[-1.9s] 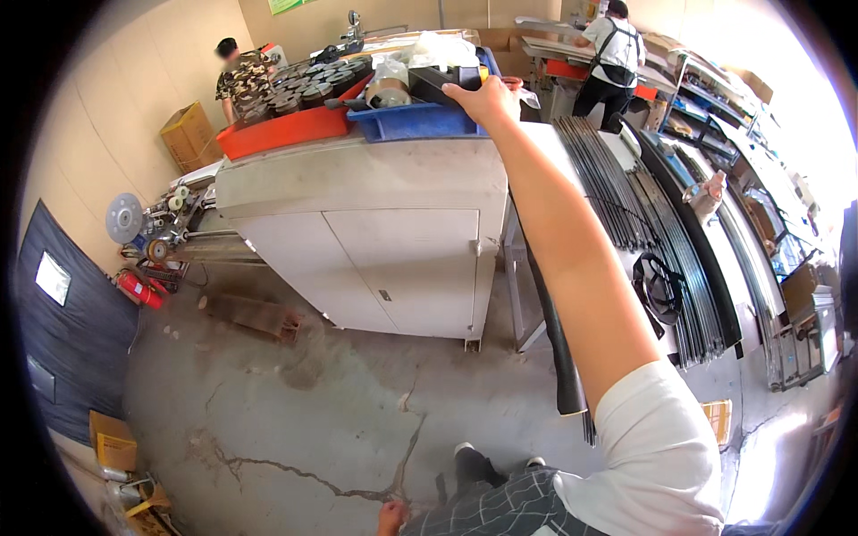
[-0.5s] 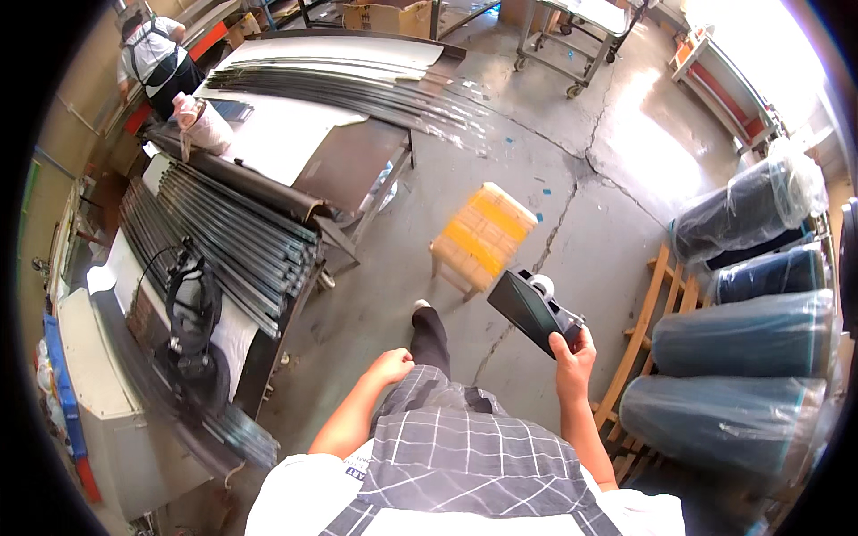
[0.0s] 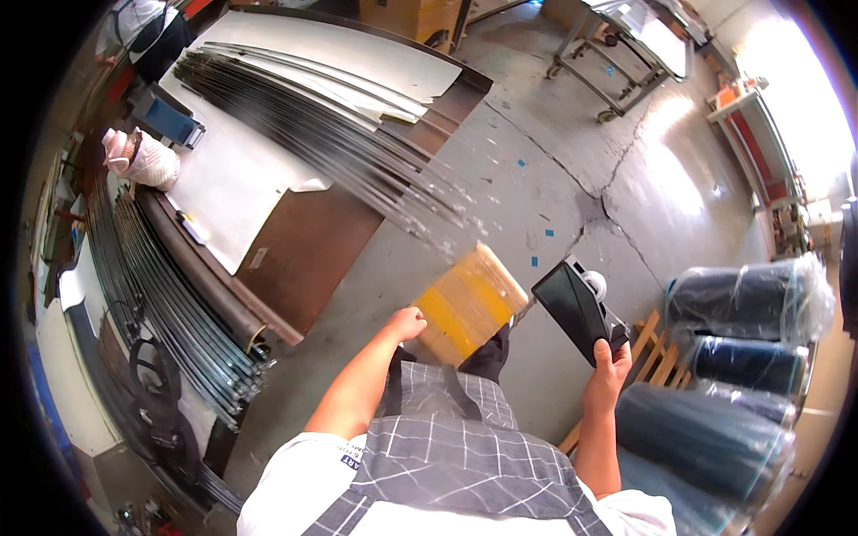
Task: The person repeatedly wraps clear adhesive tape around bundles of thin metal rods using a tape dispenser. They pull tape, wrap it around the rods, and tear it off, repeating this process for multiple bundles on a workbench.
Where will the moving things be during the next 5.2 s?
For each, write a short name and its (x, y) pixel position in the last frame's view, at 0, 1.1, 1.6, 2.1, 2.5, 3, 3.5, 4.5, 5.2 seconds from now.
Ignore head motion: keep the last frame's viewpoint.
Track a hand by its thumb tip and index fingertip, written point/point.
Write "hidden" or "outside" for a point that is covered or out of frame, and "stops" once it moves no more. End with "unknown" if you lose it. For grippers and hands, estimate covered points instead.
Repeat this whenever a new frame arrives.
black tape dispenser: (576, 308) (463, 81) (439, 110) (451, 92) (349, 133) (265, 225) (261, 201) (448, 87) (434, 101)
wooden stool with yellow tape: (465, 308) (445, 311) (437, 286) (437, 286) (437, 286) hidden hidden hidden hidden
left hand: (423, 323)/(419, 318) (426, 331)/(412, 324) (413, 290)/(404, 281) (388, 313)/(382, 301) (375, 320)/(363, 290) (288, 203)/(283, 207) (252, 233)/(231, 208) (414, 99)/(409, 74) (414, 76)/(409, 77)
right hand: (598, 340)/(602, 328) (493, 99)/(504, 99) (465, 121)/(489, 105) (464, 97)/(492, 93) (383, 130)/(408, 114) (302, 240)/(307, 208) (397, 204)/(384, 189) (506, 142)/(501, 134) (443, 64)/(443, 67)

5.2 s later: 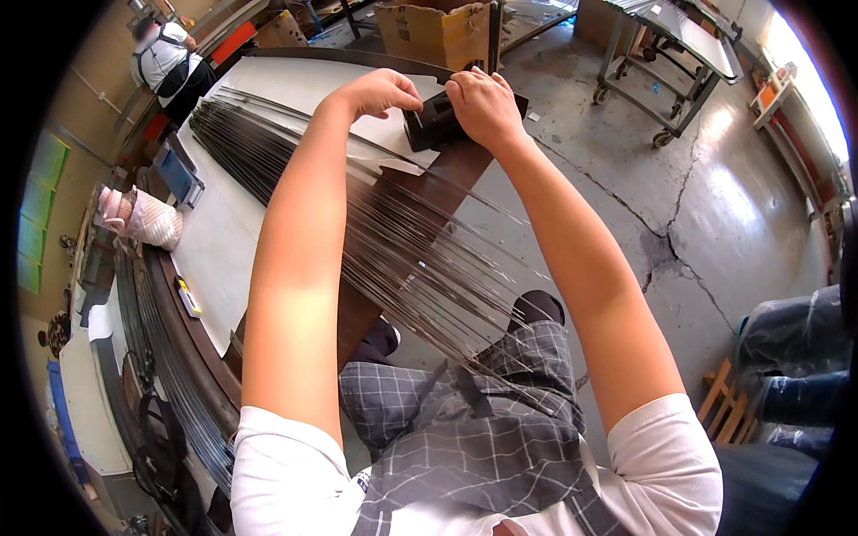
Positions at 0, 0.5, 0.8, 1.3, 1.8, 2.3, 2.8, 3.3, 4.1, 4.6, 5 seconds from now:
piece of clear tape: (426, 102) (402, 110) (392, 143) (364, 260) (393, 362) (409, 362) (381, 316) (389, 361) (424, 371) (426, 356) (432, 354)
left hand: (419, 106)/(414, 108) (401, 112)/(395, 115) (386, 124)/(381, 126) (328, 262)/(337, 248) (380, 364)/(386, 360) (393, 363)/(400, 362) (366, 323)/(376, 321) (379, 365)/(389, 363) (405, 360)/(414, 362) (415, 357)/(423, 356) (419, 354)/(425, 355)
right hand: (453, 84)/(457, 89) (451, 87)/(457, 83) (444, 92)/(453, 81) (435, 158)/(438, 152) (432, 297)/(436, 288) (498, 333)/(503, 330) (560, 346)/(556, 347) (393, 296)/(401, 285) (392, 330)/(396, 319) (390, 327)/(401, 327) (391, 328)/(403, 327)

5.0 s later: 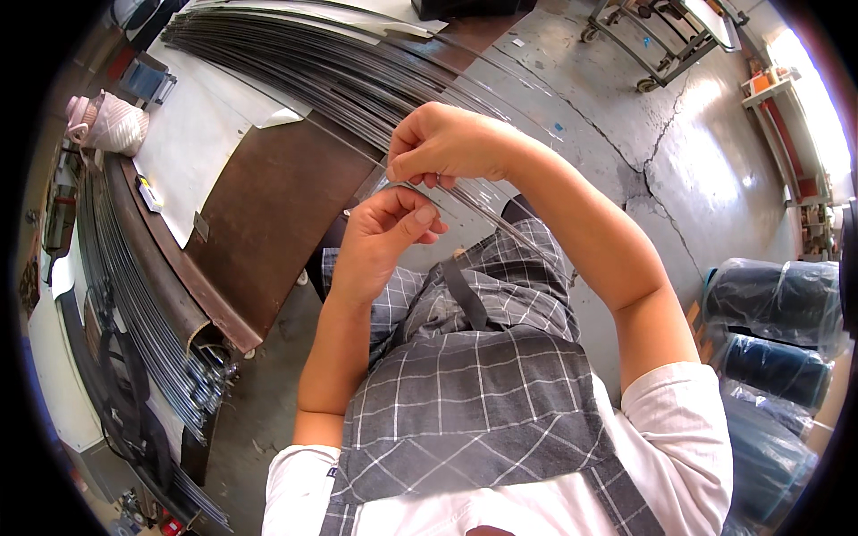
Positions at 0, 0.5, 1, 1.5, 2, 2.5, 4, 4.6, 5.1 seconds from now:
thin metal rod: (306, 119) (306, 118) (295, 124) (293, 125) (297, 122) (295, 125) (259, 139) (276, 117) (276, 117)
piece of clear tape: (438, 209) (437, 211) (424, 219) (422, 220) (421, 230) (421, 231) hidden hidden hidden
left hand: (425, 207)/(430, 213) (426, 205)/(430, 211) (411, 211)/(419, 199) (399, 221)/(414, 230) (408, 230)/(417, 232) (409, 234)/(420, 232) (398, 249)/(403, 259) (348, 288)/(357, 302) outside
right hand: (394, 174)/(405, 178) (396, 175)/(405, 180) (385, 189)/(397, 191) (380, 192)/(395, 191) (381, 193)/(393, 200) (380, 203)/(401, 209) (527, 199)/(522, 212) (560, 72)/(552, 80) outside

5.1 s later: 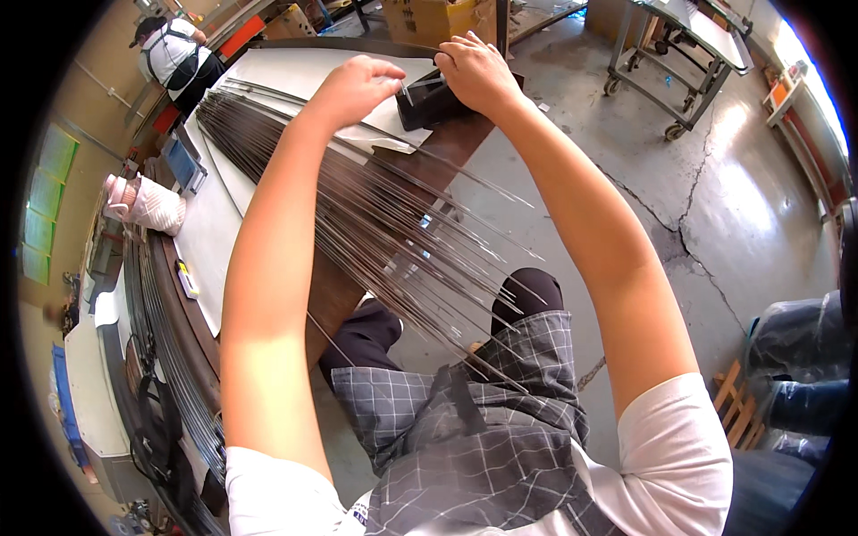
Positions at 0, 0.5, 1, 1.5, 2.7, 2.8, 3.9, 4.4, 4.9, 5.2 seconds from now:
piece of clear tape: hidden (413, 82) (383, 92) (314, 110) (377, 403) (380, 405) (409, 412) (428, 404) (427, 402) (435, 395)
left hand: (394, 86)/(394, 81) (404, 83)/(397, 84) (386, 94)/(380, 93) (326, 106)/(324, 106) (359, 430)/(362, 424) (362, 430)/(365, 425) (396, 415)/(401, 415) (417, 407)/(419, 409) (419, 405)/(421, 406) (427, 398)/(429, 400)
right hand: (444, 57)/(448, 55) (442, 64)/(449, 72) (439, 68)/(449, 64) (430, 149)/(434, 136) (478, 256)/(472, 252) (480, 254)/(473, 251) (488, 246)/(492, 244) (476, 242)/(484, 246) (479, 233)/(490, 236) (445, 213)/(452, 209)

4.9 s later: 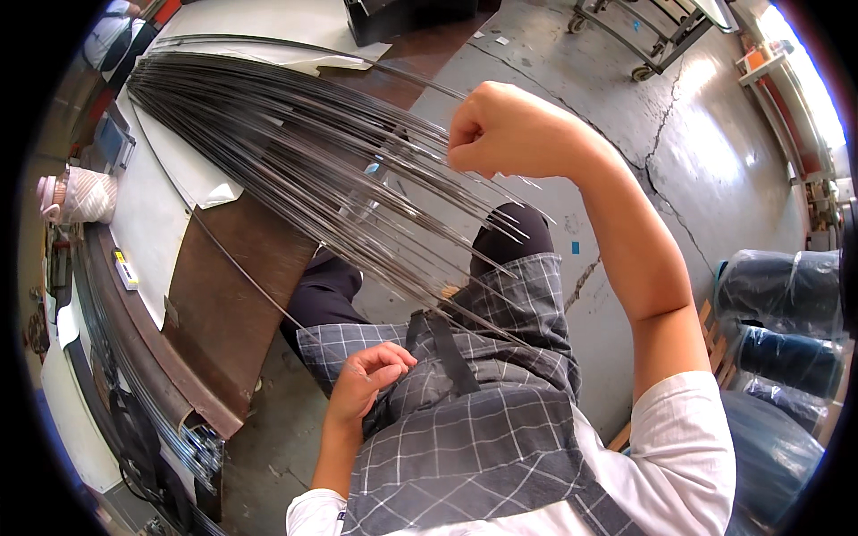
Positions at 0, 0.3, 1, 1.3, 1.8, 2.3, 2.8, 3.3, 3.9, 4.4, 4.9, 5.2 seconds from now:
thin metal rod: hidden hidden (287, 112) (300, 120) (301, 120) (316, 110) (316, 109) (317, 111) (301, 115) (299, 116) (303, 122) (300, 125)
piece of clear tape: (409, 367) (416, 357) (423, 309) (429, 272) (441, 195) (455, 191) (457, 186) (458, 186) (427, 193) (435, 199) (448, 210) (447, 211)
left hand: (400, 372)/(402, 372) (407, 362)/(410, 365) (361, 398)/(365, 400) (374, 325)/(383, 321) (433, 190)/(436, 196) (448, 184)/(451, 190) (447, 183)/(450, 187) (448, 181)/(450, 186) (415, 188)/(433, 199) (437, 215)/(440, 219) (438, 211)/(446, 220) (441, 213)/(447, 218)
right hand: (463, 157)/(475, 161) (417, 134)/(424, 130) (379, 127)/(383, 122) (414, 155)/(418, 157) (396, 146)/(407, 164) (396, 154)/(409, 164) (394, 155)/(408, 162) (396, 156)/(406, 165) (385, 164)/(402, 165) (384, 161)/(403, 164) (381, 164)/(398, 181) (380, 176)/(390, 180)

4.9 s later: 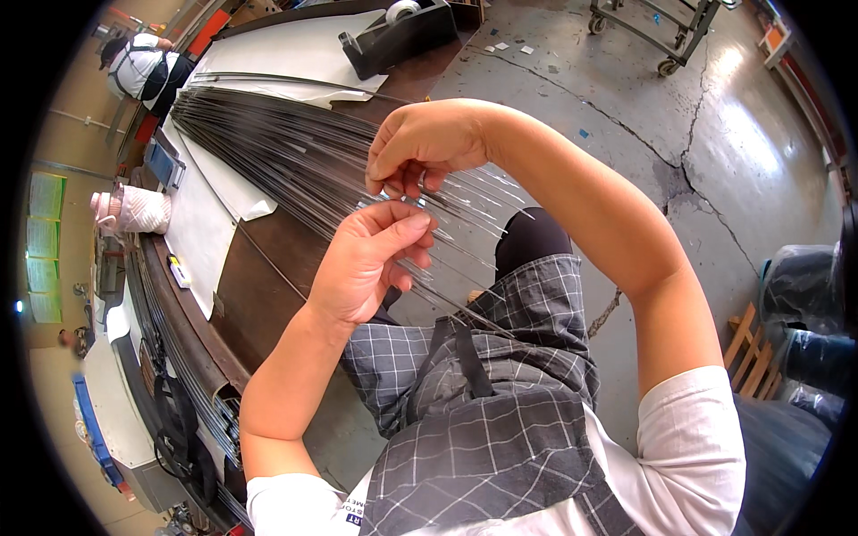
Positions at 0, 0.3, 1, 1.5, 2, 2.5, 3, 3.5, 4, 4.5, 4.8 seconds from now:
thin metal rod: (306, 154) (305, 156) (291, 172) (273, 178) (279, 178) hidden hidden hidden hidden hidden hidden
piece of clear tape: hidden hidden hidden hidden hidden hidden (370, 34) (340, 44) (359, 68) (385, 102) (423, 140)
left hand: (417, 215)/(427, 222) (420, 216)/(429, 220) (426, 217)/(438, 220) (422, 214)/(430, 221) (407, 207)/(451, 231) (332, 96)/(343, 94) (357, 36)/(353, 40) (341, 43)/(331, 45) (321, 68)/(313, 70) (383, 100)/(389, 102) (417, 136)/(422, 136)
right hand: (369, 180)/(386, 192) (372, 189)/(384, 193) (375, 194)/(394, 197) (372, 194)/(390, 199) (393, 203)/(405, 207) outside (383, 8)/(397, 4) (383, 13)/outside (382, 22)/outside (426, 103)/(446, 105) (428, 110)/(443, 115)

